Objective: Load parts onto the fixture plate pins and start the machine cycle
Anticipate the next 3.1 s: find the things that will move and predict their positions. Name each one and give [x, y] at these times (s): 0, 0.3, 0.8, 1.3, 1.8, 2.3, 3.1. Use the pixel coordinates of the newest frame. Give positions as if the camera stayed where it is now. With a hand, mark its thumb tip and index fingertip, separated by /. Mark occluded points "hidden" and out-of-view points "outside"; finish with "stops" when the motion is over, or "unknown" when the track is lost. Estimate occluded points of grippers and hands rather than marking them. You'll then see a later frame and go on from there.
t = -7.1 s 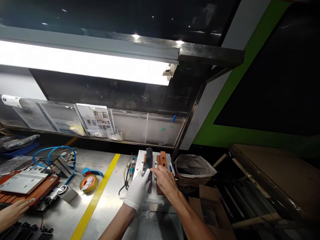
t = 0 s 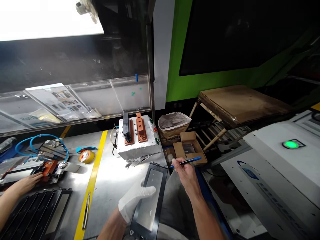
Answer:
blue pen: [186, 162] [187, 164] [193, 169] [195, 170] [193, 168] [191, 166] [184, 167]
black rectangular frame with metal panel: [150, 201] [148, 205] [150, 214] [148, 216] [150, 213] [152, 211] [156, 215]
left hand: [156, 188]/[159, 179] [153, 191]/[160, 190] [157, 202]/[159, 191] [155, 198]/[157, 191] [156, 197]/[156, 191] [161, 199]/[162, 184] [164, 207]/[164, 194]
right hand: [173, 160]/[174, 166] [174, 160]/[173, 166] [181, 163]/[177, 166] [181, 165]/[176, 167] [178, 166]/[176, 171] [179, 165]/[176, 170] [169, 167]/[168, 171]

